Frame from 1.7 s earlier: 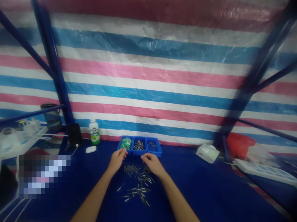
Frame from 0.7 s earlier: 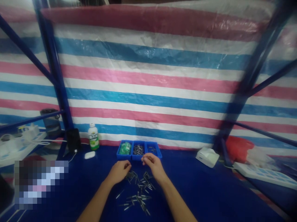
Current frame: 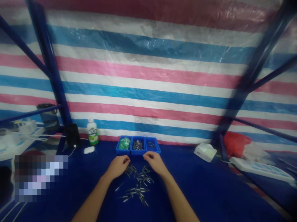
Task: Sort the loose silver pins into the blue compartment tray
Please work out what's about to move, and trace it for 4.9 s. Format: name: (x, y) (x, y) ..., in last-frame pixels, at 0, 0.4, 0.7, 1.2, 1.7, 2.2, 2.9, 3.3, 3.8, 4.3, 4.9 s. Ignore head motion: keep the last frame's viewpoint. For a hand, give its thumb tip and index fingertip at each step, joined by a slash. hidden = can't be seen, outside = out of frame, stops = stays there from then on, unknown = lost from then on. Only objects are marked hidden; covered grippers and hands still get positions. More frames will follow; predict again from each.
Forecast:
silver pin: hidden hidden hidden (135, 160) (139, 155) hidden hidden hidden hidden hidden hidden
silver pin: hidden hidden hidden hidden hidden hidden hidden hidden hidden (133, 168) (144, 154)
left hand: (130, 160)/(130, 163) (130, 160)/(130, 163) (130, 160)/(131, 163) (134, 159)/(133, 166) (128, 151)/(132, 162) (125, 148)/(130, 158) (132, 165)/(132, 168) (133, 165)/(133, 168) (131, 163)/(133, 165) (130, 163)/(133, 165) (132, 159)/(132, 164)
right hand: (144, 155)/(144, 158) (143, 174)/(140, 175) (141, 168)/(139, 170) (136, 162)/(136, 159) (143, 153)/(142, 157) (139, 157)/(140, 156) (136, 168)/(136, 168) (137, 168)/(135, 168) (136, 167)/(135, 169) (135, 169)/(133, 168) (147, 151)/(146, 156)

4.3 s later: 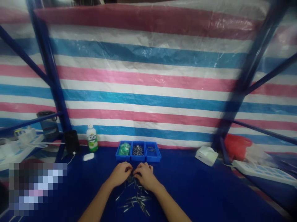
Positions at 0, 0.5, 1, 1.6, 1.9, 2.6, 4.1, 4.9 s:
silver pin: (134, 174) (144, 160) (154, 151) hidden hidden hidden hidden hidden
silver pin: hidden hidden hidden hidden hidden (138, 184) (149, 155) hidden
left hand: (130, 169)/(133, 171) (132, 165)/(132, 170) (132, 165)/(132, 169) (130, 170)/(133, 170) (130, 171)/(134, 170) (125, 163)/(129, 164) (127, 165)/(132, 165) (128, 166)/(131, 166)
right hand: (136, 175)/(133, 175) (147, 157)/(146, 162) (153, 151)/(152, 151) (142, 182)/(141, 182) (140, 187)/(140, 186) (138, 184)/(139, 186) (148, 155)/(148, 157) (147, 184)/(148, 183)

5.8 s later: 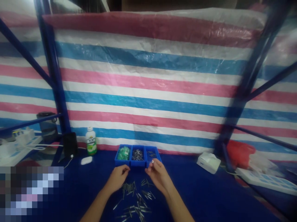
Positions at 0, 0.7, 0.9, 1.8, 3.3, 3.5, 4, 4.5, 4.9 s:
silver pin: hidden hidden hidden (141, 176) (143, 166) (150, 159) hidden hidden hidden
silver pin: hidden hidden hidden hidden hidden hidden hidden (144, 178) (140, 165)
right hand: (153, 161)/(152, 162) (143, 172)/(143, 174) (144, 183)/(142, 182) (143, 176)/(139, 178) (143, 162)/(147, 172) (149, 158)/(149, 164) (149, 173)/(148, 175) (145, 178)/(145, 179) (142, 170)/(138, 166)

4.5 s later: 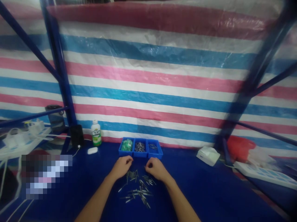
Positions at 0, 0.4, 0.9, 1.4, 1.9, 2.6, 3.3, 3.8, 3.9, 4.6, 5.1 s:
silver pin: (146, 167) (142, 156) (155, 151) hidden hidden hidden hidden hidden hidden hidden hidden
silver pin: (122, 187) (122, 187) (122, 187) (122, 187) (122, 187) (122, 189) (146, 152) (148, 151) hidden hidden hidden
silver pin: hidden hidden hidden hidden hidden hidden hidden hidden hidden (141, 168) (144, 157)
left hand: (131, 161)/(134, 161) (131, 160)/(134, 161) (131, 161)/(134, 161) (131, 161)/(134, 161) (132, 162)/(134, 162) (131, 158)/(134, 159) (128, 152)/(129, 153) stops
right hand: (147, 167)/(147, 168) (144, 160)/(140, 156) (155, 150)/(155, 156) (152, 153)/(153, 159) (143, 178)/(143, 176) (124, 188)/(123, 187) (149, 152)/(147, 150) (148, 151)/(146, 153) (145, 159)/(145, 161) (141, 167)/(140, 168) (146, 156)/(143, 155)

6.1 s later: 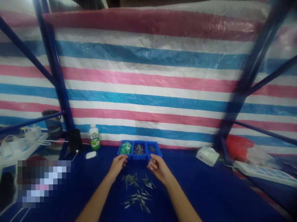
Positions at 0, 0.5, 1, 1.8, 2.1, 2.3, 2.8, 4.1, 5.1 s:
silver pin: hidden hidden (142, 172) (155, 154) (154, 153) hidden hidden hidden hidden
silver pin: hidden hidden hidden hidden hidden hidden hidden (141, 177) (149, 157)
left hand: (127, 157)/(128, 157) (127, 157)/(128, 158) (131, 165)/(132, 165) stops
right hand: (151, 154)/(155, 163) (145, 162)/(147, 166) (144, 171)/(143, 172) (155, 152)/(156, 159) (153, 153)/(153, 157) (146, 174)/(149, 176) (147, 187)/(148, 185) (142, 176)/(141, 177) (148, 155)/(148, 160)

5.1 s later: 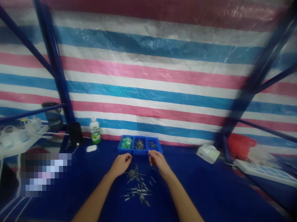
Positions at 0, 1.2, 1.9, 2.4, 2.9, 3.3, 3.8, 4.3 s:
silver pin: hidden (151, 168) (151, 157) (149, 160) hidden hidden hidden hidden
silver pin: hidden hidden hidden hidden hidden (146, 165) (153, 153) (157, 148)
right hand: (149, 151)/(148, 156) (150, 166)/(151, 166) (154, 155)/(154, 153) (150, 152)/(152, 158) (153, 168)/(151, 165) (150, 165)/(145, 166) (154, 150)/(153, 155) (158, 146)/(157, 151)

